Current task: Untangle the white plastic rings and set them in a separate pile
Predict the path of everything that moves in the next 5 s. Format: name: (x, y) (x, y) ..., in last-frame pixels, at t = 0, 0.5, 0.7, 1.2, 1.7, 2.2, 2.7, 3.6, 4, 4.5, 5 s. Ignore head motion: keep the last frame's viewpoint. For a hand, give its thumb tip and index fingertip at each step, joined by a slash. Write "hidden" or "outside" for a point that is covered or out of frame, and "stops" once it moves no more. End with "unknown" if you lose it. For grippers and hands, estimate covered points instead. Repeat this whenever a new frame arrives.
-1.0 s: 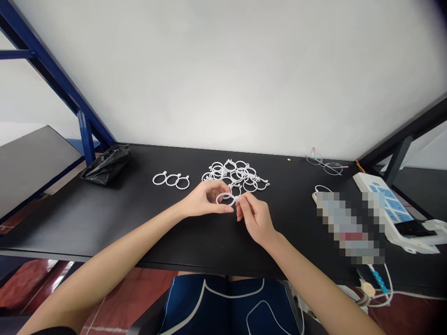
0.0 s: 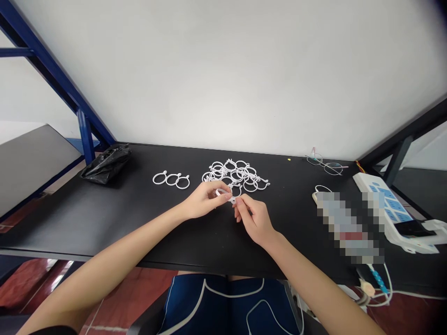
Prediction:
white plastic ring: (224, 195) (224, 195) (224, 197) (225, 197) (202, 169) hidden hidden hidden hidden hidden hidden
left hand: (232, 195)/(231, 197) (231, 196)/(231, 199) (233, 198)/(232, 201) (233, 197)/(233, 202) (212, 171)/(202, 164) (195, 179)/(185, 177) (200, 174)/(193, 171) (212, 180)/(211, 182) (219, 182)/(218, 184) (221, 185)/(221, 185) (221, 186)/(222, 186)
right hand: (237, 200)/(235, 212) (238, 202)/(235, 212) (239, 204)/(236, 214) (241, 203)/(237, 213) (241, 202)/(233, 201) (237, 204)/(230, 205) stops

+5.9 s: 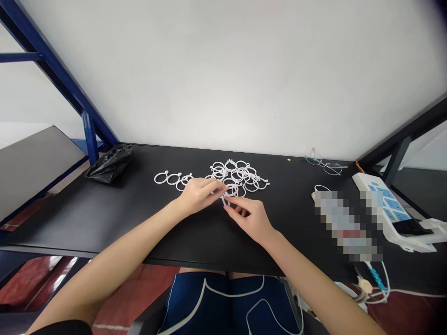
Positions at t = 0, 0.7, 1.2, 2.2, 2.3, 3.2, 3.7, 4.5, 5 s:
white plastic ring: (223, 197) (217, 185) (217, 186) (228, 197) (229, 195) (225, 197) (224, 202) (221, 207) (222, 207)
left hand: (225, 189)/(223, 190) (216, 181)/(219, 183) (217, 182)/(220, 182) (230, 203)/(240, 196) (228, 202)/(239, 198) (231, 200)/(234, 193) (228, 202)/(228, 202) (224, 208)/(220, 210) (222, 206)/(219, 211)
right hand: (227, 208)/(222, 200) (234, 201)/(229, 200) (237, 197)/(232, 189) (235, 198)/(233, 197) (234, 198)/(235, 194) (236, 201)/(236, 202) (232, 204)/(233, 207) (226, 210)/(230, 213) (226, 211)/(229, 216)

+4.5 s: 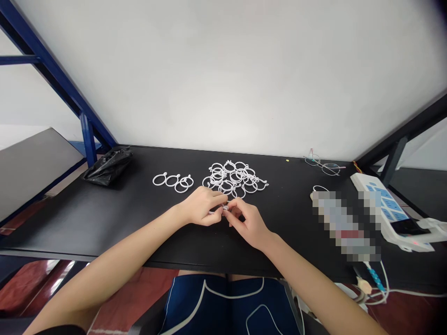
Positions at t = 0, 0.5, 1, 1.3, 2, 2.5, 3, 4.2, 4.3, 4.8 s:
left hand: (223, 209)/(218, 211) (221, 208)/(218, 212) (223, 207)/(219, 212) (225, 206)/(218, 211) (228, 204)/(226, 208) (228, 199)/(225, 206) stops
right hand: (224, 212)/(228, 214) (224, 212)/(227, 217) (227, 210)/(229, 219) (228, 207)/(229, 219) (231, 204)/(231, 215) stops

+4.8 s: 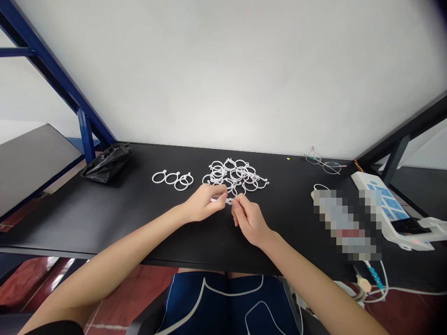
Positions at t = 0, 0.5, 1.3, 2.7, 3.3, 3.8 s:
white plastic ring: (220, 199) (219, 203) (202, 178) hidden (164, 168) (164, 168)
left hand: (227, 195)/(220, 203) (226, 200)/(215, 208) (207, 172)/(205, 180) (186, 175)/(180, 171) (197, 173)/(203, 168) (211, 186)/(212, 184)
right hand: (234, 201)/(236, 214) (230, 206)/(234, 219) (236, 198)/(235, 209) (229, 203)/(227, 206) (229, 204)/(229, 210) (228, 205)/(228, 211)

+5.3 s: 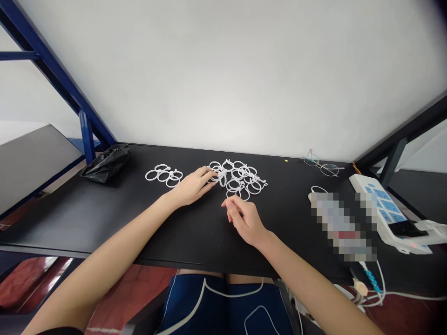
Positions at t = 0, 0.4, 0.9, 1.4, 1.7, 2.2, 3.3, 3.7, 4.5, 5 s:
white plastic ring: (215, 176) (214, 174) (222, 192) stops
left hand: (215, 183)/(220, 177) (213, 182)/(222, 176) (218, 190)/(223, 188) (219, 193)/(224, 189) (222, 189)/(226, 191) (225, 189)/(229, 195) (223, 188)/(224, 197) (223, 187)/(222, 199) stops
right hand: (228, 202)/(223, 211) (229, 202)/(223, 209) (227, 199)/(227, 200) (229, 197)/(224, 205) (229, 193)/(226, 203) (229, 192)/(225, 202) (230, 193)/(221, 200) (231, 193)/(225, 205) (231, 195)/(233, 212) (231, 196)/(232, 212)

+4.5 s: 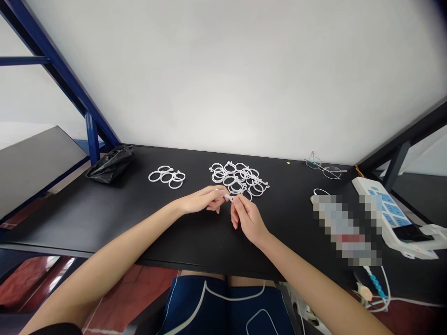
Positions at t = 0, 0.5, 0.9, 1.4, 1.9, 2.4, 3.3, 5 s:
white plastic ring: (221, 193) (222, 193) (222, 193) (224, 196) (223, 192) (224, 196) (226, 194) (172, 171)
left hand: (227, 190)/(225, 202) (226, 190)/(225, 203) (226, 191)/(227, 203) (227, 191)/(229, 205) (227, 190)/(229, 203) (227, 192)/(226, 207) (232, 199)/(229, 203) (184, 177)/(178, 177)

